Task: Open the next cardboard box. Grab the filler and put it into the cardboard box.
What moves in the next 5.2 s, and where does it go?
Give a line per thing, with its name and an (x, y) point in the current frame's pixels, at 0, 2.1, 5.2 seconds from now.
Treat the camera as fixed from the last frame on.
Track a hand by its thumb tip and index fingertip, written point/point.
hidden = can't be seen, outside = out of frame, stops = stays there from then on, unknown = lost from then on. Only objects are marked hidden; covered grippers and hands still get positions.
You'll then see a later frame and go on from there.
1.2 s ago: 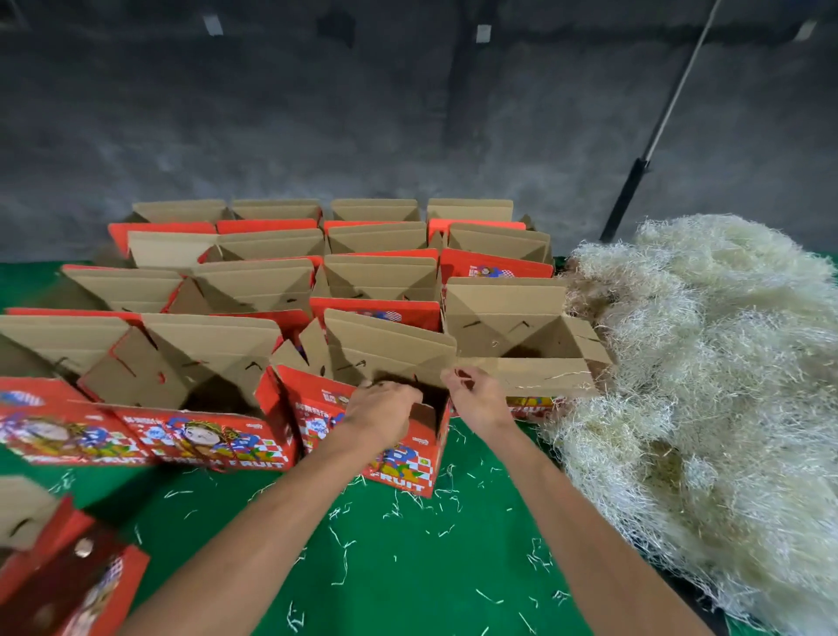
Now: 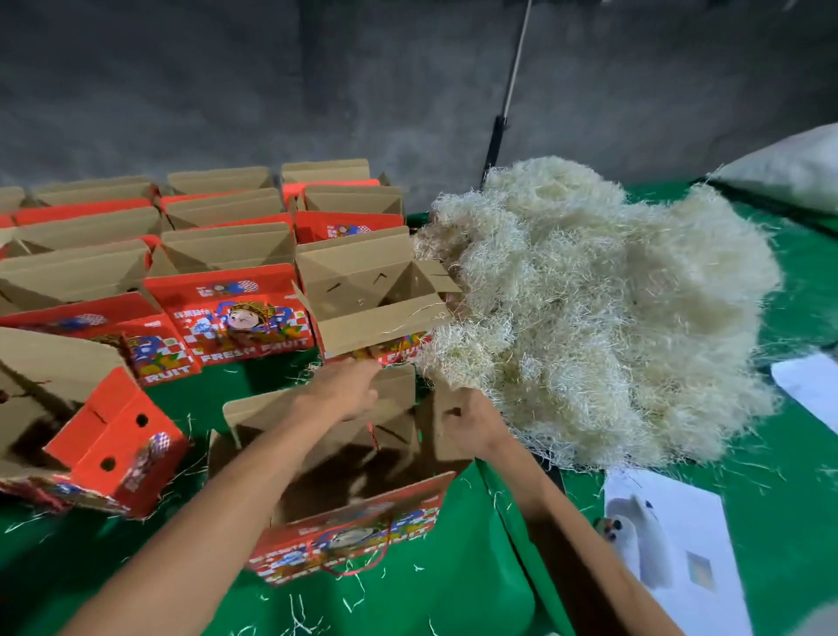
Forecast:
red cardboard fruit box: (343, 479) (359, 465) (359, 465)
bunch of shredded paper filler: hidden (499, 298) (305, 302)
left hand: (375, 391)/(377, 376) (494, 276)/(499, 305) unknown
right hand: (447, 416)/(444, 419) (527, 273)/(521, 270) (522, 286)/(533, 284)

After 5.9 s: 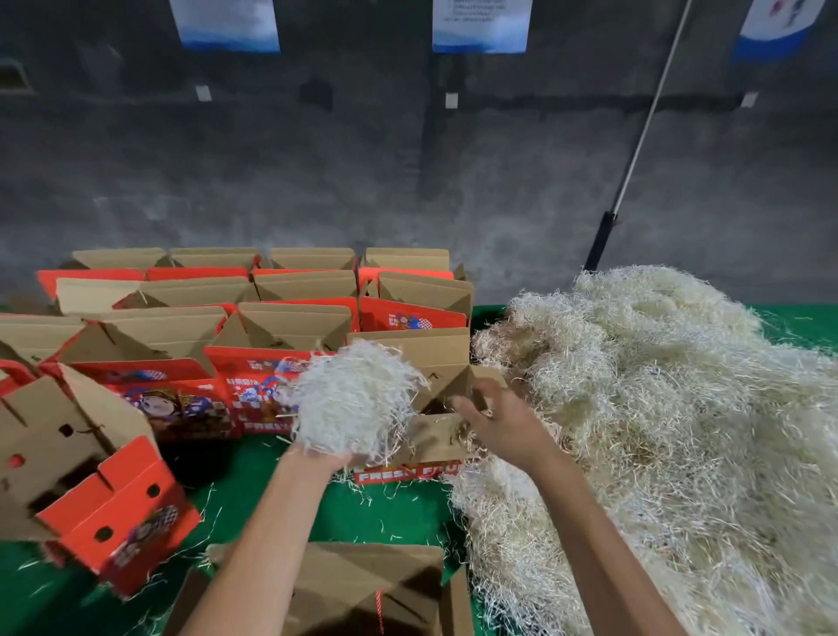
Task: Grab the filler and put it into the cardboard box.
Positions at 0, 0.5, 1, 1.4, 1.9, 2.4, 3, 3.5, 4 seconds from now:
red cardboard fruit box: (340, 601) (340, 601) (340, 601) (340, 601) (340, 601) (340, 601) outside outside outside
bunch of shredded paper filler: (354, 400) (347, 390) (279, 452) (278, 479) (245, 609) (286, 580) (282, 593) (244, 601) (249, 576)
left hand: (325, 437)/(334, 439) (296, 380)/(284, 372) (183, 385)/(191, 404) (174, 411)/(217, 411) (273, 544)/(268, 495) (281, 630)/(253, 604) (233, 628)/(265, 601) (217, 539)/(244, 540) (203, 559)/(214, 552)
right hand: (450, 402)/(464, 386) (379, 380)/(389, 364) (389, 392)/(377, 409) (372, 407)/(424, 424) (318, 492)/(315, 496) (326, 601)/(352, 529) (276, 619)/(339, 534) (287, 563)/(305, 536) (281, 562)/(286, 540)

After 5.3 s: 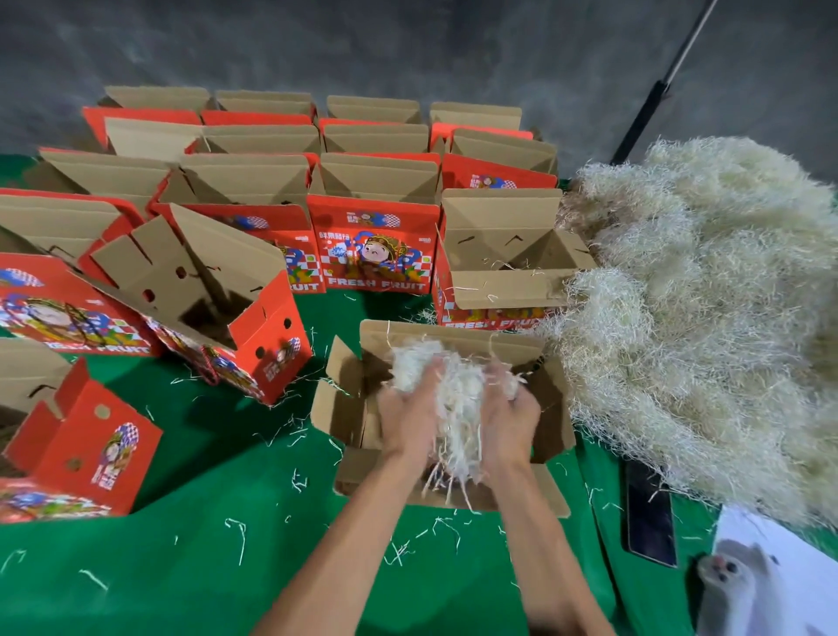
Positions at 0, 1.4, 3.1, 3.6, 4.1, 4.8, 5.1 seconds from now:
bunch of shredded paper filler: (452, 407) (456, 389) (452, 393) (446, 378) (450, 401) (448, 395) (434, 394)
left hand: (444, 351)/(428, 384) (359, 375)/(372, 379) (346, 341)/(372, 358) (390, 346)/(422, 350) (403, 327)/(419, 347) (355, 338)/(376, 352) (400, 348)/(404, 355)
right hand: (494, 363)/(477, 394) (564, 387)/(564, 382) (523, 368)/(563, 380) (511, 376)/(500, 382) (500, 348)/(484, 378) (551, 335)/(538, 360) (485, 347)/(475, 377)

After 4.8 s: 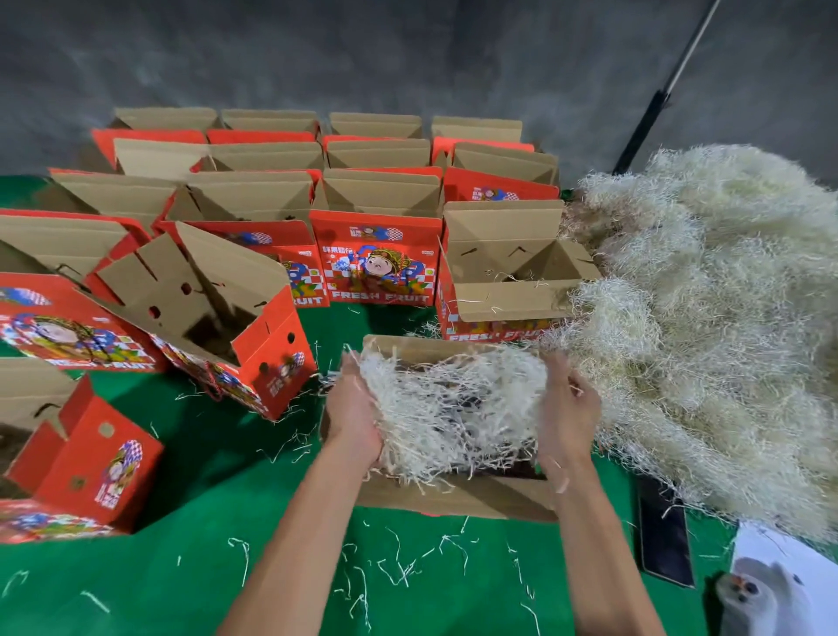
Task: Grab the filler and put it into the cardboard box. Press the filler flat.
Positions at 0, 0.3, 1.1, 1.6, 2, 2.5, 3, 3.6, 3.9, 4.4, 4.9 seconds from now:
bunch of shredded paper filler: (452, 410) (437, 410) (444, 417) (452, 412) (456, 414) (438, 437) (431, 448) (438, 462) (431, 465) (435, 455) (437, 458)
left hand: (357, 354)/(379, 367) (403, 363)/(407, 370) (442, 362)/(423, 394) (361, 345)/(332, 371) (365, 358)/(343, 373) (390, 398)/(392, 386) (406, 434)/(408, 436) (395, 455)/(406, 436) (388, 463)/(400, 429) (395, 446)/(408, 429) (377, 461)/(387, 446)
right hand: (556, 349)/(543, 375) (488, 362)/(479, 393) (469, 363)/(470, 415) (558, 359)/(540, 383) (563, 357)/(551, 388) (504, 382)/(500, 377) (449, 432)/(438, 427) (432, 485)/(420, 441) (451, 491)/(427, 436) (464, 450)/(461, 448) (437, 467)/(417, 465)

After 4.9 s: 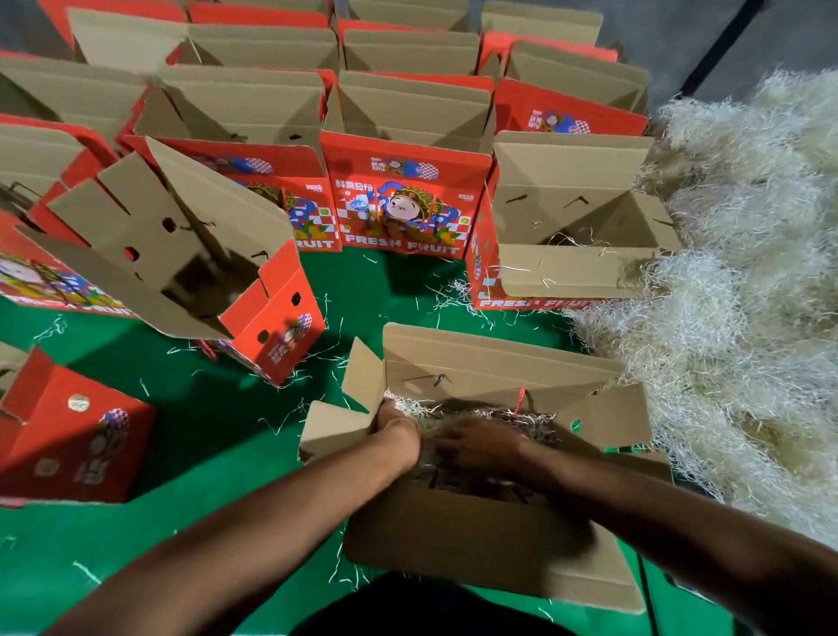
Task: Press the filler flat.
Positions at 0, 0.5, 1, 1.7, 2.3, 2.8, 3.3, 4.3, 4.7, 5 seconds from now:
bunch of shredded paper filler: (461, 446) (464, 450) (471, 447) (467, 451) (462, 453) (468, 458) (467, 450) (468, 444) (478, 457) (474, 456)
left hand: (393, 444)/(404, 424) (392, 445)/(401, 432) (441, 453)/(449, 443) (420, 447)/(429, 436) (397, 439)/(409, 424) (442, 442)/(458, 438) (412, 461)/(410, 454) (432, 462)/(431, 458) (435, 441)/(439, 439) (430, 430)/(429, 429)
right hand: (460, 458)/(438, 451) (504, 444)/(507, 444) (498, 474)/(489, 427) (506, 457)/(505, 446) (481, 464)/(459, 451) (495, 451)/(486, 442) (476, 478)/(485, 426) (489, 486)/(494, 482) (502, 447)/(498, 443) (501, 462)/(510, 461)

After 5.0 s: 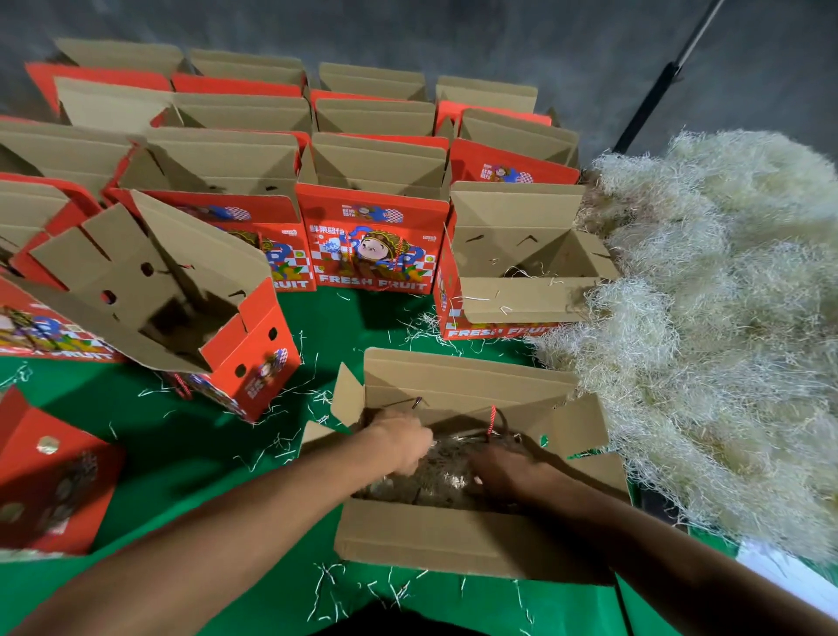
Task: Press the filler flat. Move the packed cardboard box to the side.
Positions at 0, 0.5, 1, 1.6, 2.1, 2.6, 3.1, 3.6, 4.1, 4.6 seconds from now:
red cardboard fruit box: (465, 466) (465, 466) (465, 466) (468, 471) (472, 471) (431, 498) (439, 495) (420, 469) (284, 496) (136, 519)
bunch of shredded paper filler: (445, 472) (437, 470) (450, 478) (501, 550) stops
left hand: (404, 454)/(403, 453) (379, 475)/(379, 465) (393, 467)/(401, 461) (481, 385)/(483, 378) (499, 388)/(521, 364) (476, 398)/(495, 388) (475, 398)/(493, 391) (454, 377)/(468, 365) (348, 396)/(362, 380) (252, 401)/(272, 388)
right hand: (473, 481)/(482, 480) (479, 456)/(480, 448) (488, 464)/(481, 458) (523, 363)/(529, 379) (613, 381)/(546, 401) (507, 436)/(499, 446) (509, 421)/(492, 415) (508, 433)/(498, 442) (407, 427)/(369, 448) (302, 426)/(280, 443)

